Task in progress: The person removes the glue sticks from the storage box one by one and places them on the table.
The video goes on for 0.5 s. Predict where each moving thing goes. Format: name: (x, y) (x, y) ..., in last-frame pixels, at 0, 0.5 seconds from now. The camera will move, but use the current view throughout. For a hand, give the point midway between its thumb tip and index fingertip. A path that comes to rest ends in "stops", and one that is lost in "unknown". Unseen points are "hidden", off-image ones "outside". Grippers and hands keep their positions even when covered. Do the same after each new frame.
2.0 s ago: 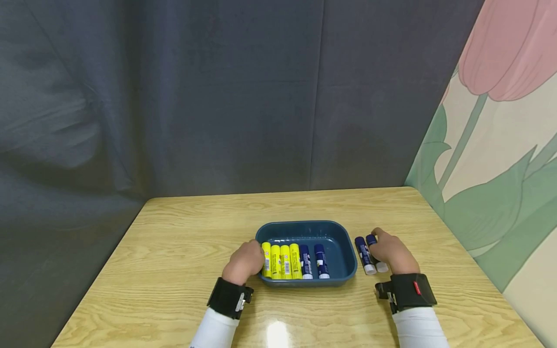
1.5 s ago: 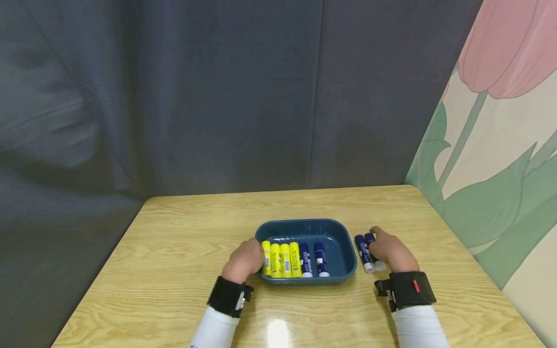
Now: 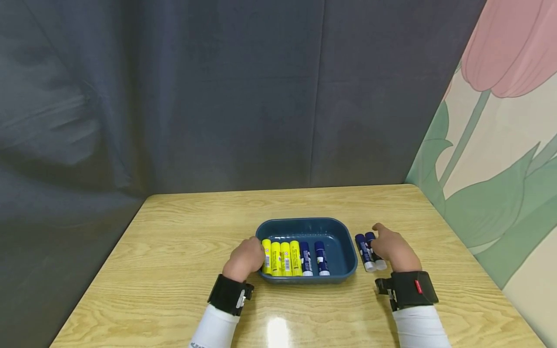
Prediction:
right hand: (382, 235) (358, 222)

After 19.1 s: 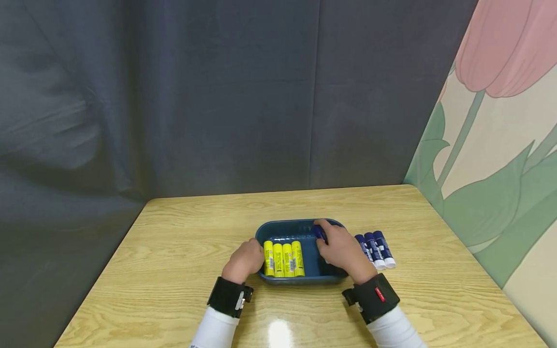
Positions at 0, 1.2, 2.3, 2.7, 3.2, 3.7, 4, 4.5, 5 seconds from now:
blue glue stick: (324, 241) (385, 230) (394, 246) stops
right hand: (322, 231) (387, 219) (401, 236) (402, 238) (402, 240) (403, 240) (404, 239) (388, 229) (356, 239)

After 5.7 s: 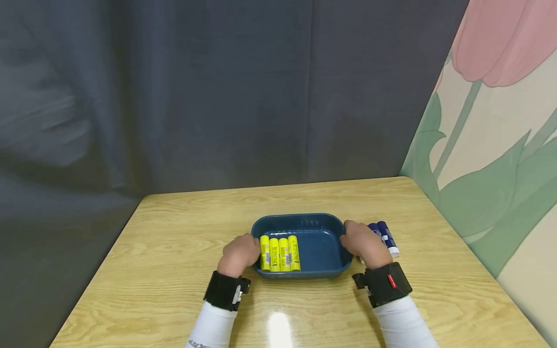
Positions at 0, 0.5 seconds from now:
left hand: (262, 246) (285, 231)

